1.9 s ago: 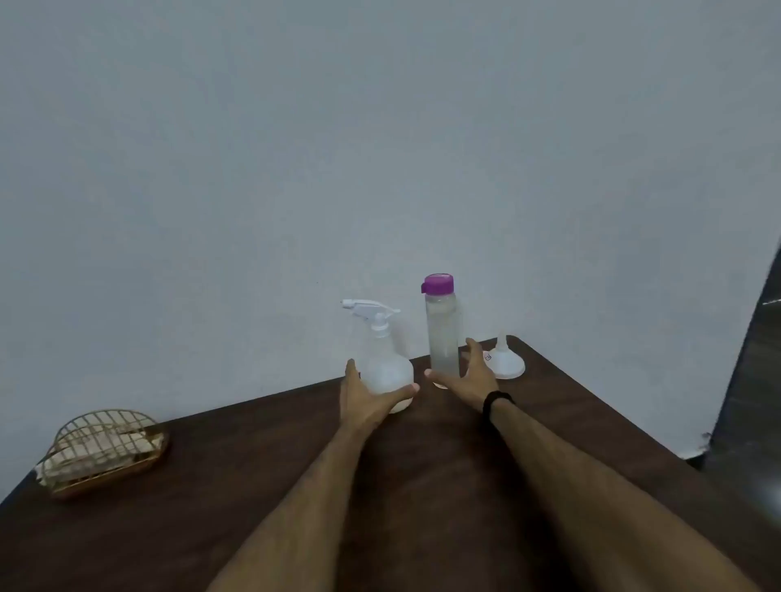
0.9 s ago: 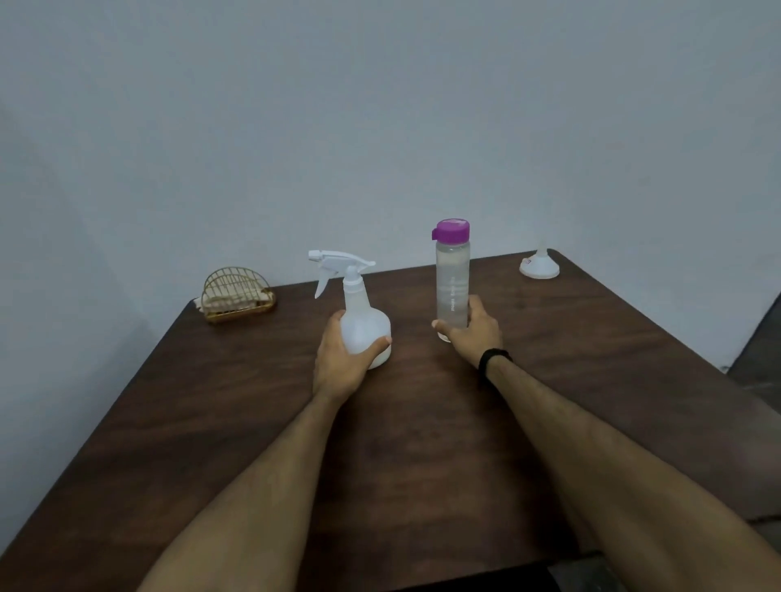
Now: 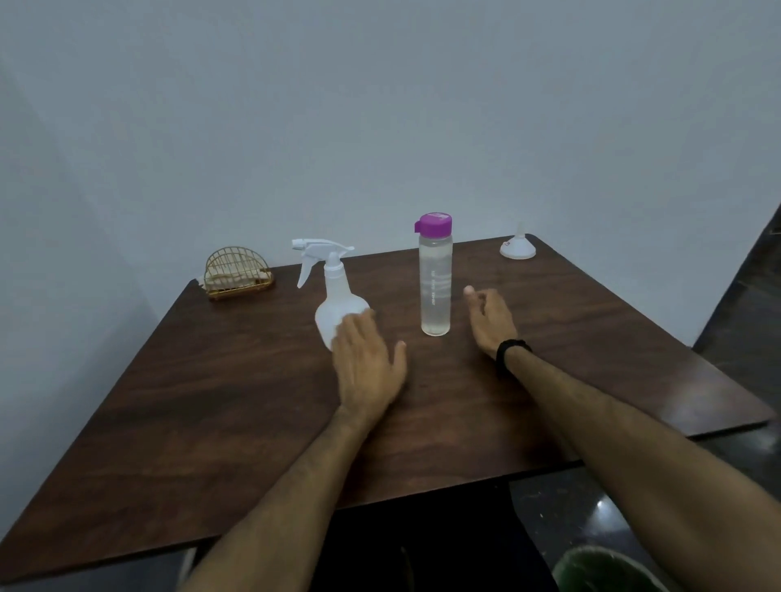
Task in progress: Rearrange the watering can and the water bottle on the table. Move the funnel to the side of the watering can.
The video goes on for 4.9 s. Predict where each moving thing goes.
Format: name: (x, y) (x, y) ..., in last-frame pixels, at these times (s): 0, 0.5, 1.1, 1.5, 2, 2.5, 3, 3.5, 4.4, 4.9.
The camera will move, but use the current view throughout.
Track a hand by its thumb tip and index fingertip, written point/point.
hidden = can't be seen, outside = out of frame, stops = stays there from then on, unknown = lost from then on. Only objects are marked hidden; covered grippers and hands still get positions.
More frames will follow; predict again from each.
white spray bottle body (watering can): (339, 311) (339, 311) (339, 311) (339, 311) (339, 311) (339, 311) (339, 311) (345, 316) (366, 325) (370, 326)
white trigger spray head with tube: (325, 250) (325, 250) (325, 250) (325, 250) (325, 250) (325, 250) (325, 250) (327, 252) (358, 263) (362, 264)
white plastic funnel: (517, 247) (517, 247) (518, 243) (515, 261) (520, 316) (408, 367) (274, 369) stops
left hand: (402, 343)/(370, 315) (528, 331)/(501, 305) (524, 313)/(497, 291) (524, 312)/(497, 291) (501, 362)/(488, 335) (428, 389)/(414, 347) (299, 371)/(266, 360) (337, 300)/(292, 278) (336, 253)/(352, 262) (380, 288)/(365, 275)
right hand: (466, 287)/(475, 296) (517, 307)/(531, 291) (503, 247)/(536, 232) (510, 265)/(521, 255) (513, 310)/(530, 312) (393, 368)/(399, 348) (345, 332)/(374, 299) (322, 323)/(342, 300) (344, 336)/(369, 302) (347, 333)/(369, 302)

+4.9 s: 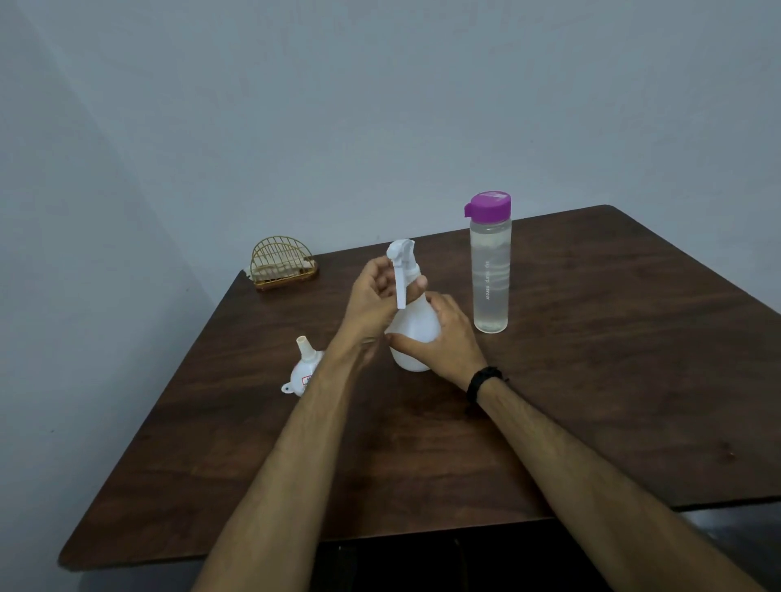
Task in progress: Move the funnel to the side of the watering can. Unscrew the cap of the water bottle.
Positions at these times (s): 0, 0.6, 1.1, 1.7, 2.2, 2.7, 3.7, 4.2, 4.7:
white spray bottle body (watering can): (415, 323) (413, 321) (412, 322) (411, 327) (412, 327) (410, 333) (438, 330) stops
white trigger spray head with tube: (403, 258) (394, 245) (201, 37) (235, 307) (277, 349) stops
purple bottle cap: (489, 206) (489, 206) (489, 206) (489, 206) (489, 206) (489, 206) (502, 204) stops
left hand: (424, 284)/(408, 268) (411, 265)/(406, 266) (242, 63)/(266, 87) (250, 315)/(246, 328) (284, 347)/(263, 362) (349, 266)/(339, 274) (513, 207)/(499, 189) (508, 239)/(517, 161) (528, 225)/(506, 189)
right hand: (388, 334)/(413, 297) (388, 338)/(415, 298) (387, 340)/(416, 295) (389, 340)/(420, 297) (390, 339)/(420, 299) (416, 311)/(428, 290) (477, 308)/(502, 265) stops

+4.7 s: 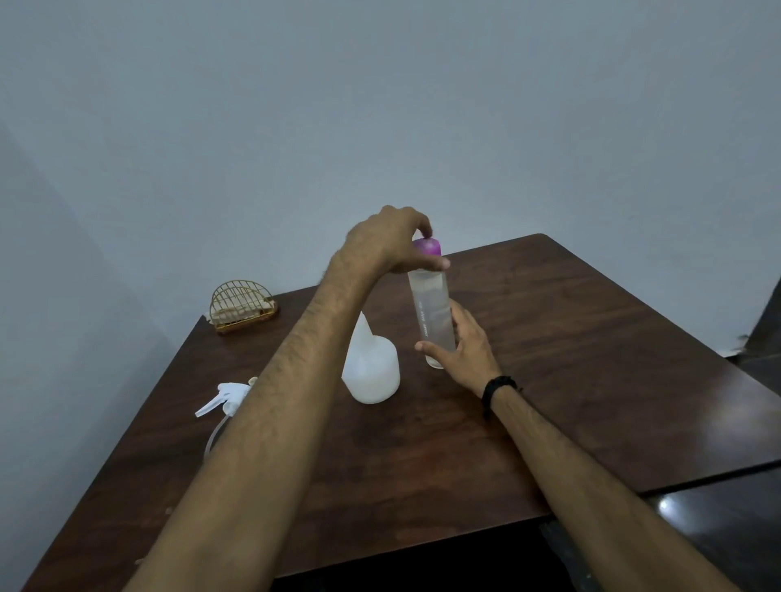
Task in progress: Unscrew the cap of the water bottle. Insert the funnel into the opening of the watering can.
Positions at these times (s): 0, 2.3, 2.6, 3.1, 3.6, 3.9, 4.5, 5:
clear water bottle: (433, 314) (430, 293) (430, 293) (432, 302) (420, 308) stops
purple bottle cap: (427, 248) (504, 353) (498, 342) stops
left hand: (446, 264)/(429, 232) (509, 337)/(516, 304) (471, 276)/(470, 249) (394, 343)/(357, 323) (406, 367)/(358, 336) (405, 369)/(361, 337) (402, 370)/(359, 336) (301, 347)/(262, 338)
right hand: (415, 342)/(440, 298) (457, 396)/(464, 364) (446, 373)/(464, 328) (396, 312)/(435, 267) (395, 319)/(407, 282) (402, 321)/(405, 282) (396, 314)/(416, 278) (395, 315)/(423, 278)

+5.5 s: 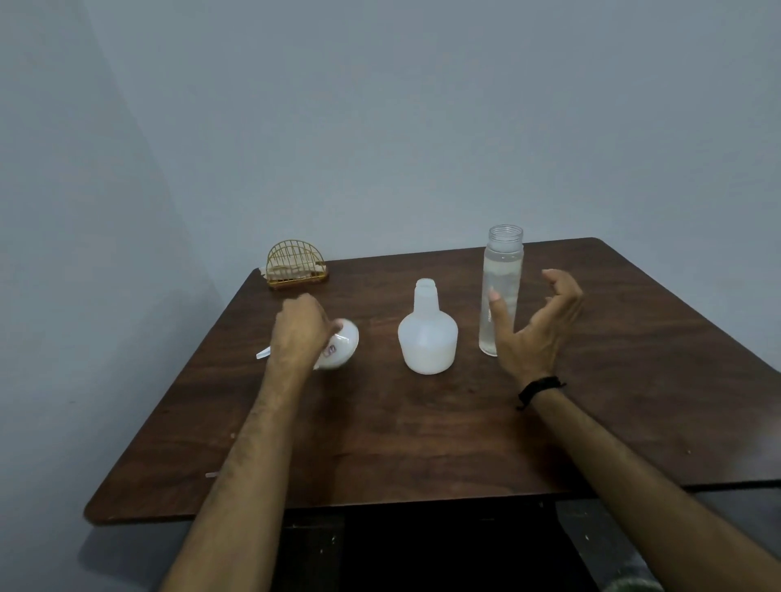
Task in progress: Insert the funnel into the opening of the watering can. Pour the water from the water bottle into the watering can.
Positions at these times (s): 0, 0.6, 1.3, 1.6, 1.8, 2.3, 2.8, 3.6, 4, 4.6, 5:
clear water bottle: (500, 288) (500, 288) (500, 288) (500, 288) (500, 288) (500, 288) (498, 289) (479, 243) (480, 239) (487, 232) (496, 225)
white plastic funnel: (338, 343) (409, 231) (423, 238) (423, 242) (420, 263) (424, 261) (425, 262) stops
left hand: (340, 324)/(325, 324) (403, 255)/(409, 251) (428, 292)/(423, 271) (429, 295)/(424, 277) (438, 298)/(421, 269) (448, 276)/(412, 230) (444, 285)/(414, 245) (453, 271)/(418, 245) stops
right hand: (497, 293)/(542, 276) (414, 247)/(416, 224) (431, 258)/(438, 250) (430, 260)/(438, 253) (427, 277)/(432, 266) (491, 279)/(502, 239) (468, 277)/(497, 248) (467, 263)/(471, 230) (481, 254)/(469, 223) (494, 248)/(471, 213) (500, 240)/(475, 209)

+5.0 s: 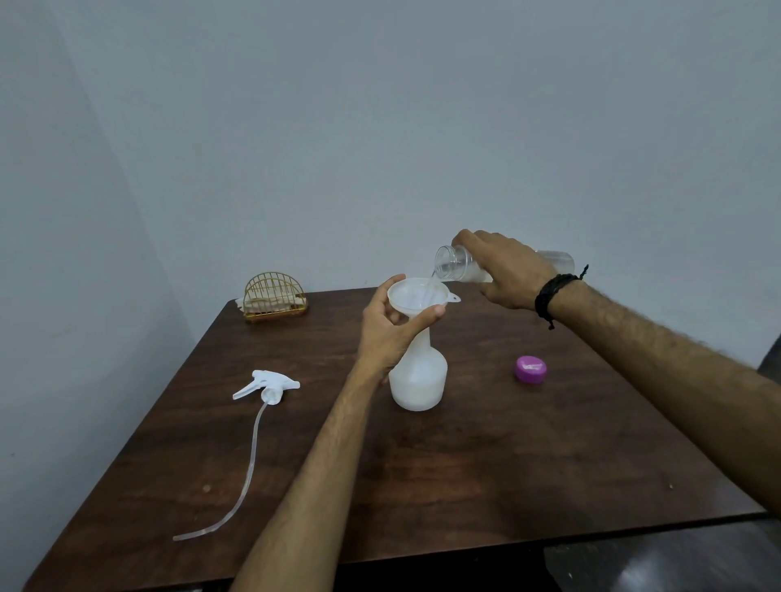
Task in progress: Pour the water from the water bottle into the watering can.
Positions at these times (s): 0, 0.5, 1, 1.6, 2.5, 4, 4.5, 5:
clear water bottle: (482, 265) (485, 262) (486, 262) (485, 262) (487, 262) (497, 251) (499, 244) (497, 228)
right hand: (485, 279)/(461, 249) (490, 273)/(461, 245) (491, 271)/(461, 246) (491, 270)/(459, 245) (490, 268)/(456, 246) (489, 264)/(453, 246) (488, 260)/(452, 245) (489, 250)/(448, 237)

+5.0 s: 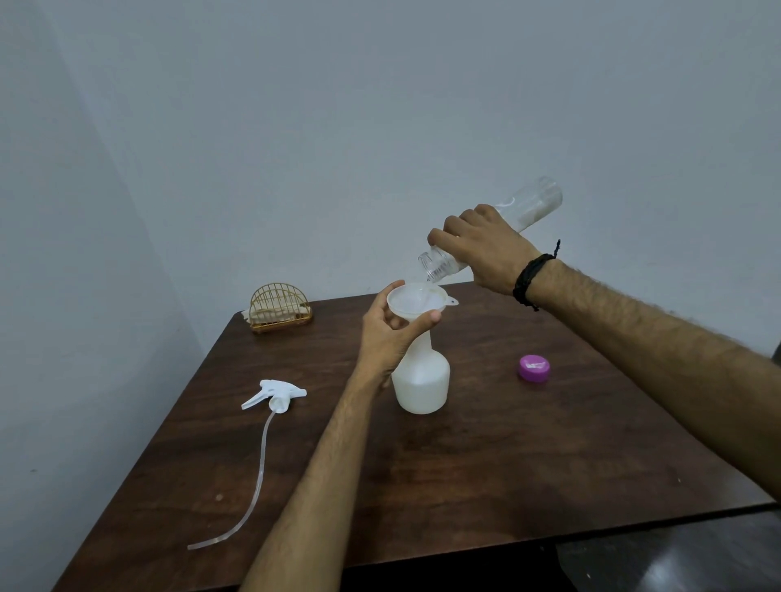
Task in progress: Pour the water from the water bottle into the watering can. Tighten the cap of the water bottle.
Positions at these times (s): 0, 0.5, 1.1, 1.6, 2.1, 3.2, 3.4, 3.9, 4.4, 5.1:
clear water bottle: (492, 229) (490, 236) (502, 339) (496, 341) (496, 339) (496, 339) (496, 339) (491, 330) (501, 334) (499, 334)
purple bottle cap: (533, 367) (533, 367) (533, 367) hidden hidden (535, 366) (534, 366) (521, 264) (514, 279) (504, 283)
left hand: (437, 313)/(405, 283) (437, 315)/(405, 285) (444, 323)/(401, 285) (408, 365)/(356, 319) (301, 406)/(256, 388) (419, 399)/(410, 379) (462, 394)/(453, 374) (535, 353)/(475, 326) (526, 352)/(485, 321) (520, 354)/(478, 322)
right hand: (485, 251)/(444, 241) (481, 255)/(443, 243) (480, 335)/(492, 299) (470, 350)/(493, 304) (466, 365)/(519, 323) (522, 372)/(528, 342) (520, 373)/(522, 349) (510, 270)/(503, 251) (483, 300)/(510, 272) (511, 298)/(482, 275)

